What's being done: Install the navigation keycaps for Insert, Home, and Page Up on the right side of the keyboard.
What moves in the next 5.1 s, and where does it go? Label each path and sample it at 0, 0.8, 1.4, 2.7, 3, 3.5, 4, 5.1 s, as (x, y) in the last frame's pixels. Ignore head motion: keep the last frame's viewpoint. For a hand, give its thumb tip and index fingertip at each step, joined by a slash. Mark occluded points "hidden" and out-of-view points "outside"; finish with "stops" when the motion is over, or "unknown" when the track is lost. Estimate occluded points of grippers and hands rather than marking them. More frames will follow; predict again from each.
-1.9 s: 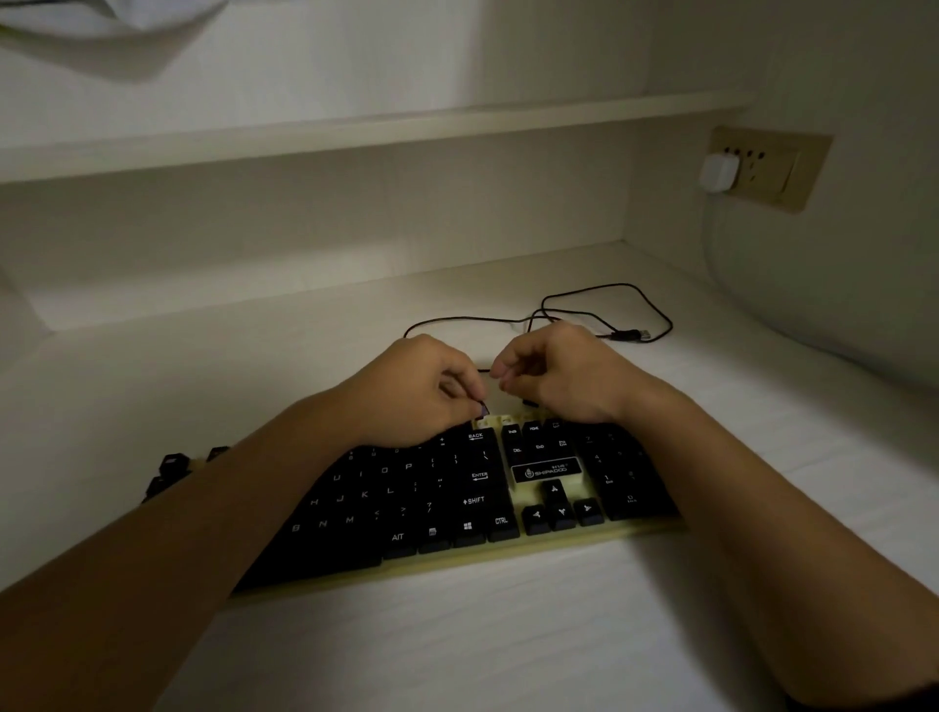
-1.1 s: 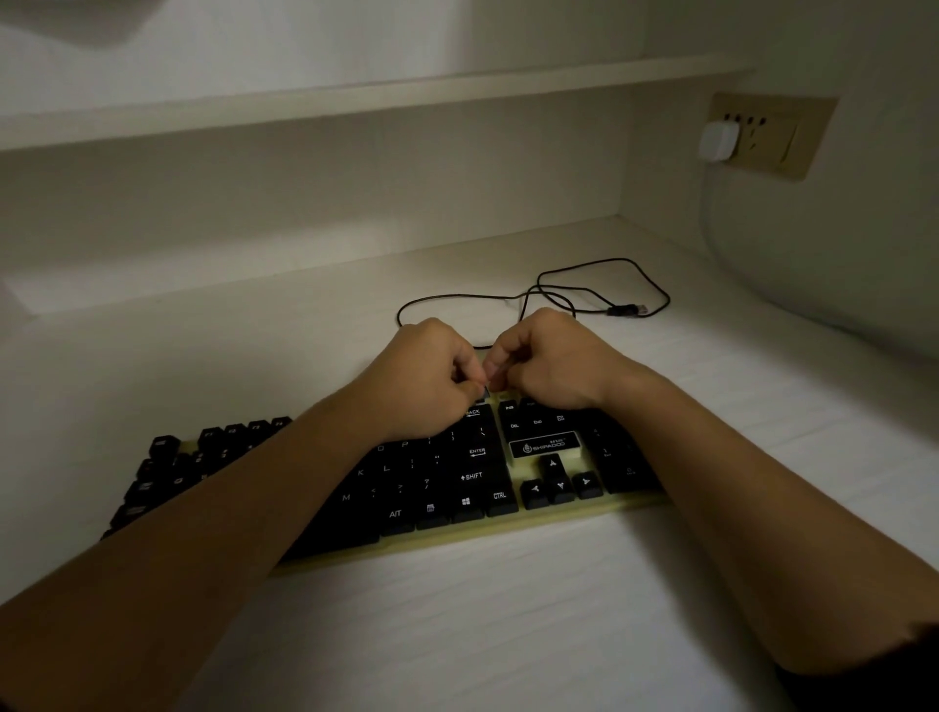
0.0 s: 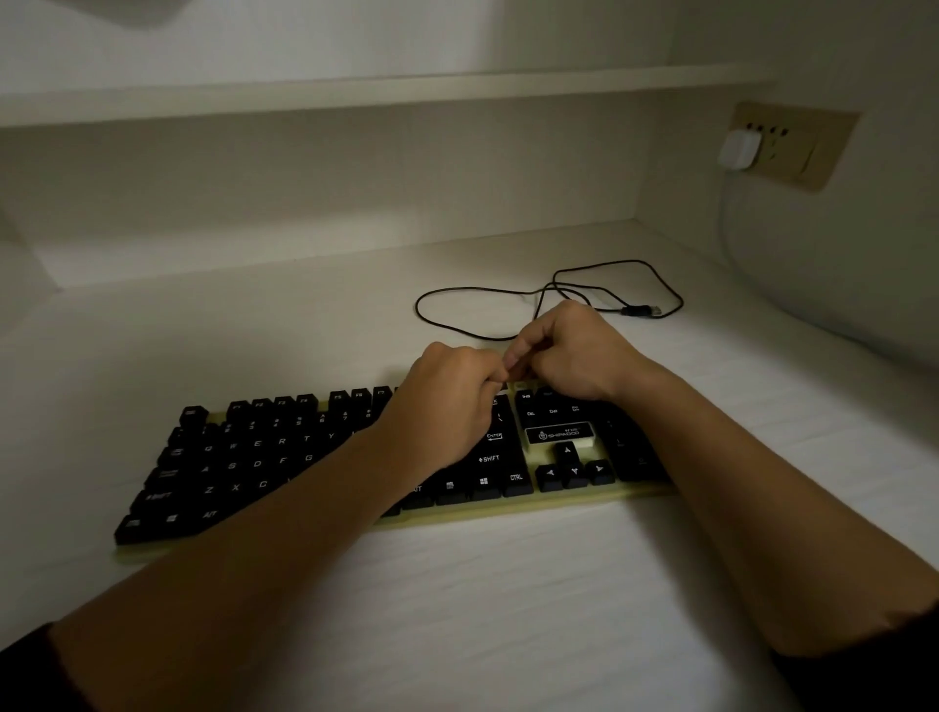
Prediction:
black keycap: hidden (544, 363) (544, 363) (522, 371) (521, 377) (524, 380) hidden hidden
left hand: (493, 375)/(505, 378) (457, 388)/(502, 364) (484, 348)/(514, 314) (522, 369)/(535, 365) (524, 373)/(530, 372) (523, 372)/(530, 379) (525, 376)/(527, 390) (517, 344)/(541, 340)
right hand: (544, 364)/(502, 370) (580, 338)/(525, 321) (600, 320)/(555, 312) (561, 319)/(535, 319) (560, 316)/(528, 318) (558, 327)/(524, 334) (556, 331)/(523, 341) (626, 249)/(598, 298)

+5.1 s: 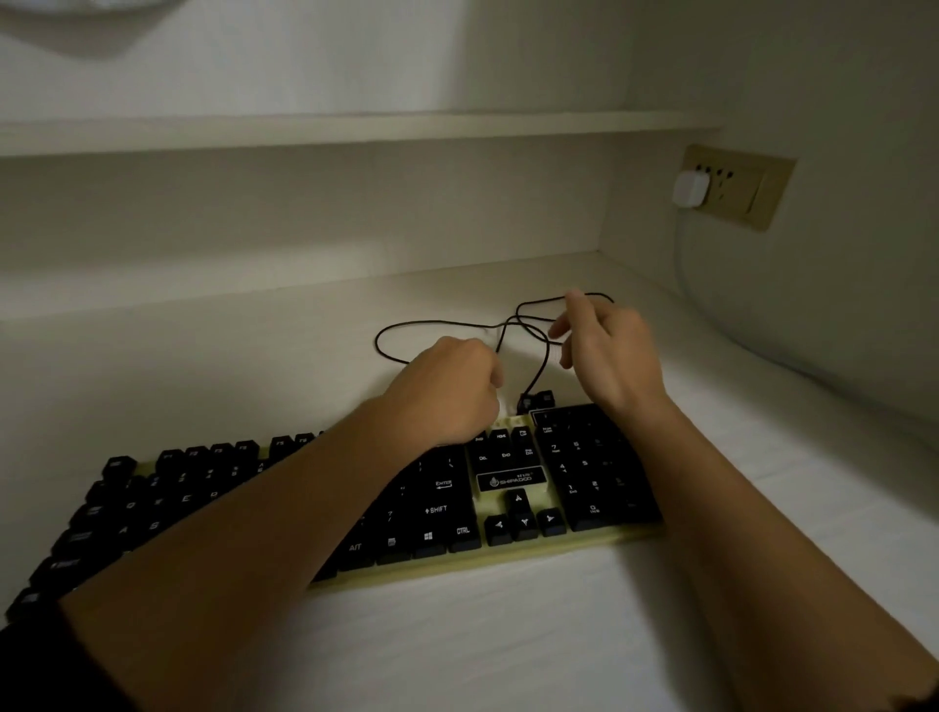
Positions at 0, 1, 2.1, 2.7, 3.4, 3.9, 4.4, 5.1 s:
black keycap: (525, 404) (528, 400) (496, 379) (488, 379) (498, 415) (501, 417) hidden hidden
left hand: (472, 384)/(497, 378) (515, 398)/(546, 390) (482, 369)/(516, 370) (493, 391)/(507, 371) (495, 410)/(506, 406) (496, 414)/(499, 420) stops
right hand: (576, 289)/(552, 336) (541, 395)/(533, 387) (550, 339)/(528, 334) (520, 364)/(503, 363) (520, 372)/(503, 376) (523, 378)/(507, 379) (519, 376)/(506, 385) (520, 378)/(503, 388)

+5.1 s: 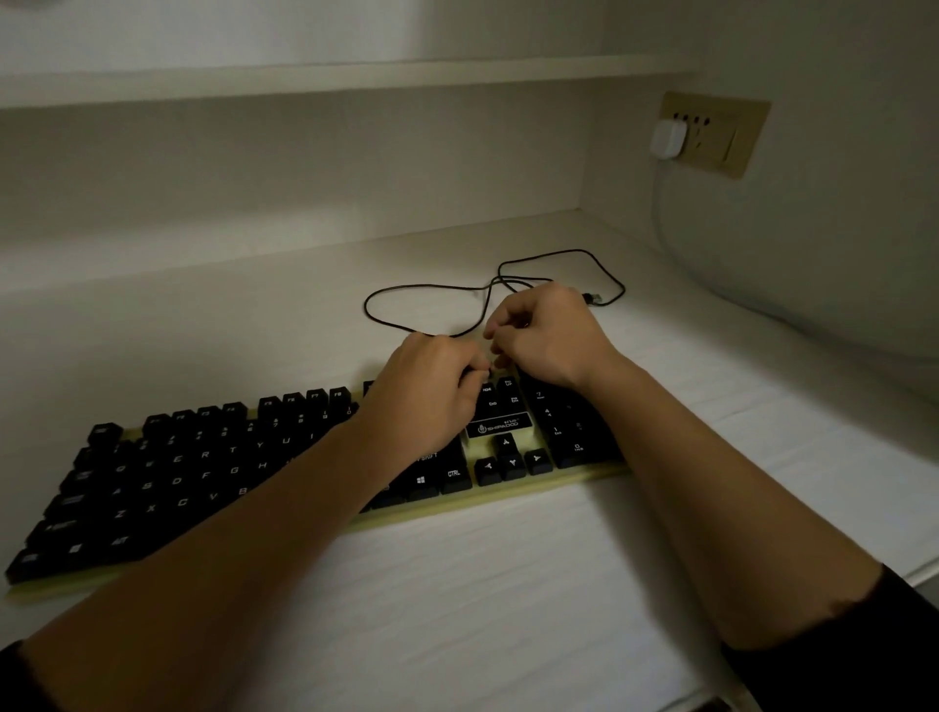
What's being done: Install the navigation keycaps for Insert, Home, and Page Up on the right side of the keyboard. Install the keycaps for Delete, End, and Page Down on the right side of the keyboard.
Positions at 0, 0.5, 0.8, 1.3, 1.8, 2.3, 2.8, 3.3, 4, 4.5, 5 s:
black keycap: (540, 345) (540, 345) (538, 347) (518, 345) (496, 343) (500, 353) (492, 358) (500, 365) (502, 361) hidden hidden
left hand: (476, 364)/(483, 373) (454, 367)/(491, 362) (463, 334)/(482, 336) (438, 341)/(468, 365) (494, 354)/(512, 330) (495, 362)/(508, 344) (497, 360)/(513, 352) (504, 364)/(519, 355) (508, 367)/(509, 363) (504, 366)/(513, 367) (498, 361)/(510, 365)
right hand: (504, 332)/(488, 341) (559, 291)/(541, 297) (540, 345)/(533, 343) (539, 297)/(539, 303) (505, 353)/(496, 345) (519, 362)/(499, 343) (525, 334)/(514, 328) (523, 325)/(509, 322) (517, 340)/(503, 345) (515, 346)/(501, 350) (515, 346)/(500, 351)

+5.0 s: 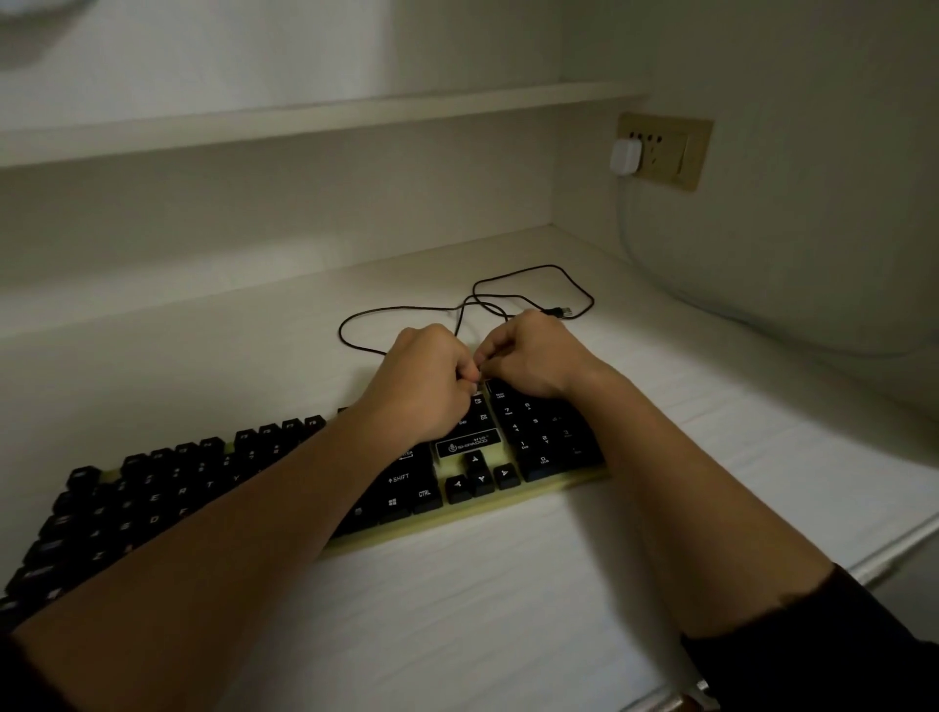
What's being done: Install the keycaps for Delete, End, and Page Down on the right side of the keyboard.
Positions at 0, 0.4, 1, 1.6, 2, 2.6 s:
left hand: (468, 379)/(480, 381) (467, 381)/(481, 388) (439, 385)/(479, 375) (448, 373)/(464, 339) (426, 441)/(405, 382) (373, 397)/(361, 351)
right hand: (486, 362)/(471, 369) (486, 361)/(472, 366) (486, 364)/(473, 367) (484, 360)/(472, 366) (458, 352)/(451, 358) (416, 332)/(414, 339)

